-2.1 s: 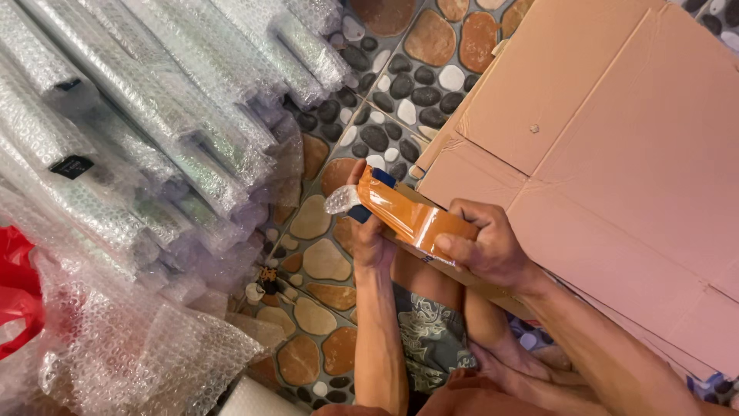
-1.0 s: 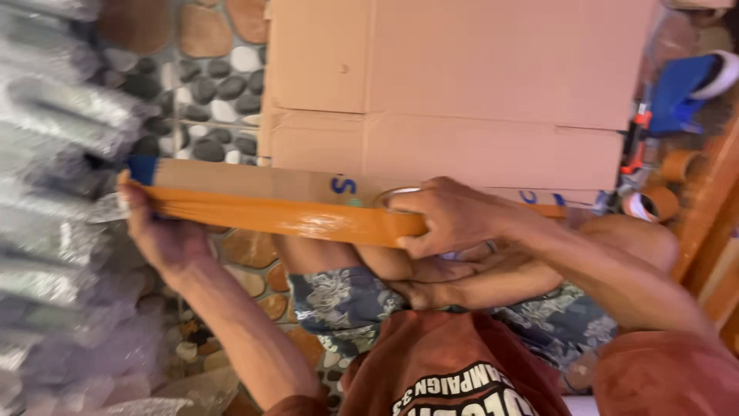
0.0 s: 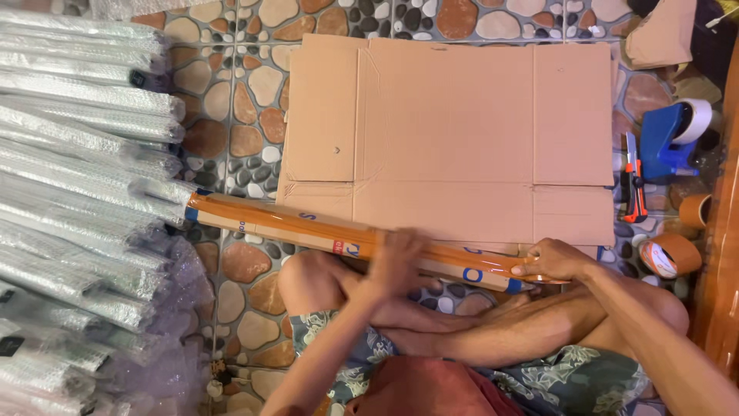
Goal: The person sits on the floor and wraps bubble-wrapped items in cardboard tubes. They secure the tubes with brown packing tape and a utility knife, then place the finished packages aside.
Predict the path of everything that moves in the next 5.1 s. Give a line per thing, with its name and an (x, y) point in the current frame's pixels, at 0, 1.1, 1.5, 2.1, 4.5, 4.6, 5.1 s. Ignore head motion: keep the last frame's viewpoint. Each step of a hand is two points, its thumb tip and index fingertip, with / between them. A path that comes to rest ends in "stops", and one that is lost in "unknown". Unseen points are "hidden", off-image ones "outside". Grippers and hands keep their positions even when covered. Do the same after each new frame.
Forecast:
cardboard tube with brown tape: (352, 243) (402, 206) (410, 199) (416, 204) (397, 231) (393, 232) (415, 218)
brown packing tape roll: (543, 268) (571, 235) (563, 228) (586, 217) (201, 207) (198, 209) (196, 200)
left hand: (429, 279)/(422, 237) (591, 206)/(573, 195) (554, 230)/(536, 223) (590, 227)/(567, 218) (240, 206)/(223, 215) (238, 208)/(225, 217) (259, 207)/(234, 221)
right hand: (512, 272)/(536, 271) (601, 232)/(581, 221) (566, 229)/(555, 238) (572, 223)/(575, 189) (508, 193)/(524, 174) (449, 186)/(455, 168) (188, 205)/(210, 200)

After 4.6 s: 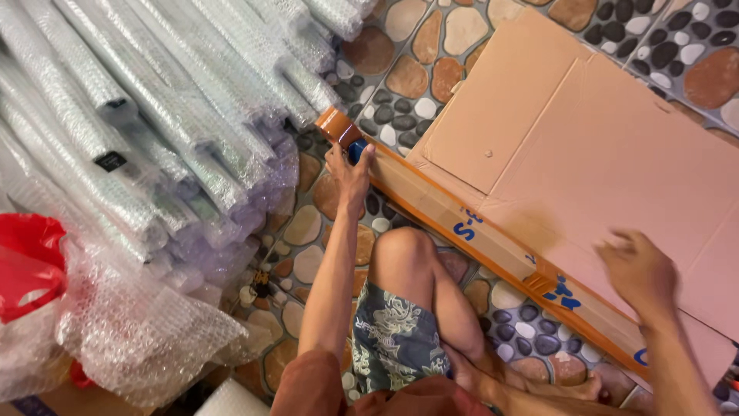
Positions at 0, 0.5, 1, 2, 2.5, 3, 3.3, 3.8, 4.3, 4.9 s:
cardboard tube with brown tape: (514, 263) (547, 264) (489, 235) (462, 242) (478, 246) (487, 246) (465, 225) (461, 231) (476, 245) (483, 252)
brown packing tape roll: (336, 125) (334, 107) (408, 141) (724, 393) (710, 396) (688, 375) (673, 373) (633, 382) (653, 402) (653, 402)
left hand: (372, 147)/(350, 146) (379, 152)/(347, 152) (379, 152)/(361, 137) (347, 129)/(350, 126) (364, 137)/(357, 134) (568, 291)/(574, 252) (575, 341)/(632, 309) (562, 358)/(594, 324) (559, 369)/(616, 342) (554, 362)/(600, 365)
right hand: (595, 252)/(610, 236) (327, 115)/(344, 120) (396, 147)/(413, 152) (677, 380)/(682, 366) (671, 370)/(686, 394) (653, 346)/(661, 356) (637, 344)/(647, 358) (618, 352)/(610, 361) (654, 360)/(655, 343) outside

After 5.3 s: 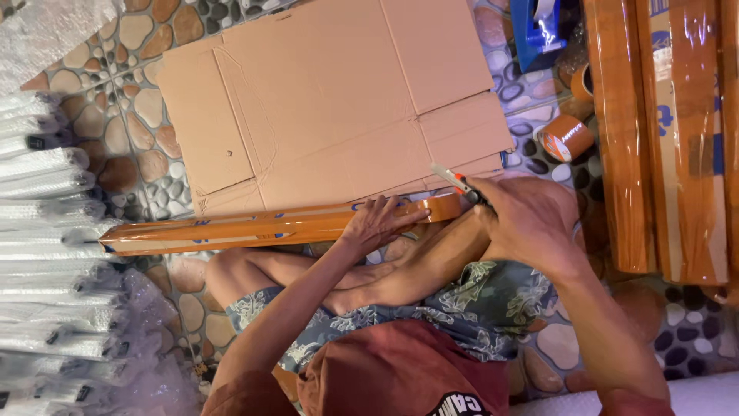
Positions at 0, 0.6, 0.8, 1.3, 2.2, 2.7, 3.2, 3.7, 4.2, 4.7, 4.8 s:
cardboard tube with brown tape: (260, 229) (256, 227) (253, 222) (249, 248) outside hidden hidden hidden hidden hidden hidden
red and black utility knife: (468, 191) (458, 233) (446, 213) (497, 120) (497, 120) (497, 120) (491, 114) (522, 110) stops
cardboard sheet with blue print: (329, 113) (329, 113) (329, 113) (329, 113) (329, 113) (329, 113) (329, 113) (322, 105) (306, 125) (305, 128) (308, 134)
left hand: (396, 235)/(423, 209) (390, 229)/(412, 214) (380, 230)/(402, 209) (403, 288)/(419, 268) (319, 240)/(316, 216) (302, 209)/(288, 159) (301, 225)/(286, 171) (283, 210)/(285, 186) (262, 218)/(258, 209) (276, 224)/(251, 180) (272, 224)/(256, 195)
right hand: (479, 206)/(466, 177) (473, 251)/(458, 231) (451, 222)/(441, 205) (371, 208)/(369, 188) (737, 160)/outside unknown

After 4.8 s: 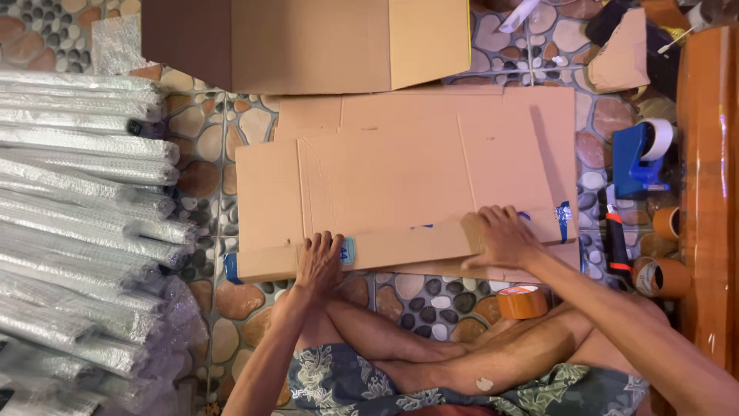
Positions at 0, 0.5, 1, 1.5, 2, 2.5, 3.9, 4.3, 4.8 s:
cardboard sheet with blue print: (398, 194) (398, 198) (392, 191) (408, 179) (397, 183) (403, 182) (399, 182) (374, 190) (374, 190)
long bubble-wrapped item: hidden hidden hidden hidden hidden hidden (20, 313) (151, 330) (372, 224)
left hand: (340, 270)/(338, 239) (338, 267)/(344, 249) (380, 265)/(381, 255) (277, 265)/(279, 261) (353, 262)/(355, 253) (359, 258)/(356, 241) (145, 310)/(140, 318) (389, 322)/(339, 322) (414, 283)/(403, 256)
right hand: (465, 260)/(472, 220) (491, 257)/(489, 245) (518, 256)/(516, 252) (504, 249)/(499, 218) (464, 260)/(460, 247) (459, 247)/(464, 236) (510, 232)/(516, 225) (296, 345)/(289, 297) (482, 223)/(465, 197)

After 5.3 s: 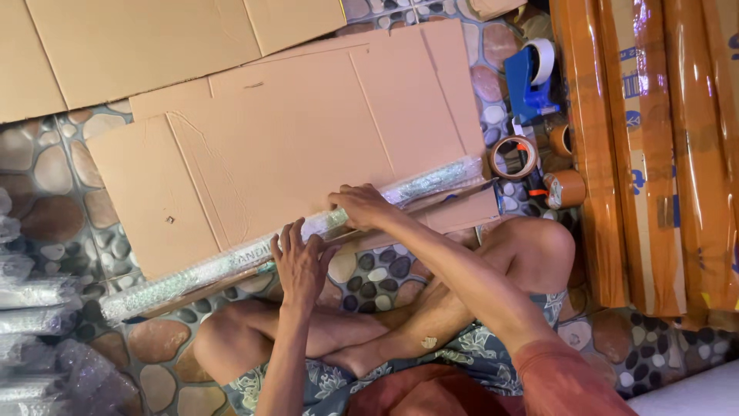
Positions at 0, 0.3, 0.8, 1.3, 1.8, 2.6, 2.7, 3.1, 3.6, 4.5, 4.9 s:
cardboard sheet with blue print: (294, 173) (297, 173) (294, 173) (287, 168) (276, 169) (298, 208) (298, 204) (285, 203) (280, 198) (291, 185) (307, 221)
long bubble-wrapped item: (298, 237) (306, 233) (309, 223) hidden hidden hidden hidden hidden hidden hidden hidden
left hand: (339, 247)/(319, 248) (338, 245)/(316, 244) (329, 228)/(309, 221) (332, 239)/(302, 207) (328, 217)/(300, 199) (263, 262)/(244, 247) (264, 265)/(249, 247) (312, 262)/(279, 231) (345, 231)/(309, 209) (302, 218)/(273, 188) (257, 243)/(249, 236)
right hand: (347, 225)/(331, 210) (348, 226)/(343, 214) (326, 213)/(338, 210) (323, 190)/(336, 188) (390, 202)/(388, 157) (397, 244)/(389, 205) (384, 245)/(378, 206) (365, 235)/(361, 198) (361, 221)/(363, 186) (395, 189)/(388, 154) (404, 244)/(408, 209)

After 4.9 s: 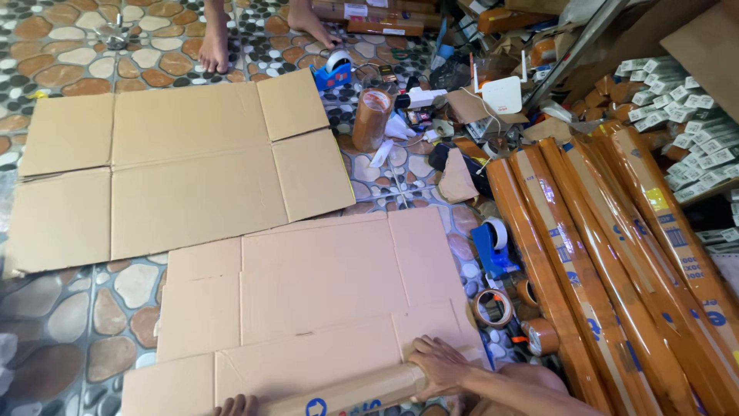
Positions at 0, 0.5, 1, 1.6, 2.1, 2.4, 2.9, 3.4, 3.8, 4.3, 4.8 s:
cardboard sheet with blue print: (318, 376) (307, 391) (327, 376) (316, 358) (327, 367) (323, 369) (317, 396) (319, 386) (308, 341) (247, 346) (285, 323)
left hand: (256, 403)/(249, 396) outside/(255, 396) (346, 400)/(320, 363) (342, 380)/(314, 347) (343, 388)/(316, 353) (329, 396)/(313, 344) (331, 402)/(309, 372) (332, 401)/(311, 372) (342, 335)/(304, 326) (240, 335)/(255, 332) (306, 335)/(293, 314)
right hand: (412, 400)/(412, 362) (359, 405)/(367, 364) (353, 368)/(363, 341) (336, 336)/(357, 329) (356, 380)/(353, 339) (358, 379)/(355, 343) (360, 382)/(353, 350) (409, 349)/(401, 316) (372, 381)/(381, 342) outside outside

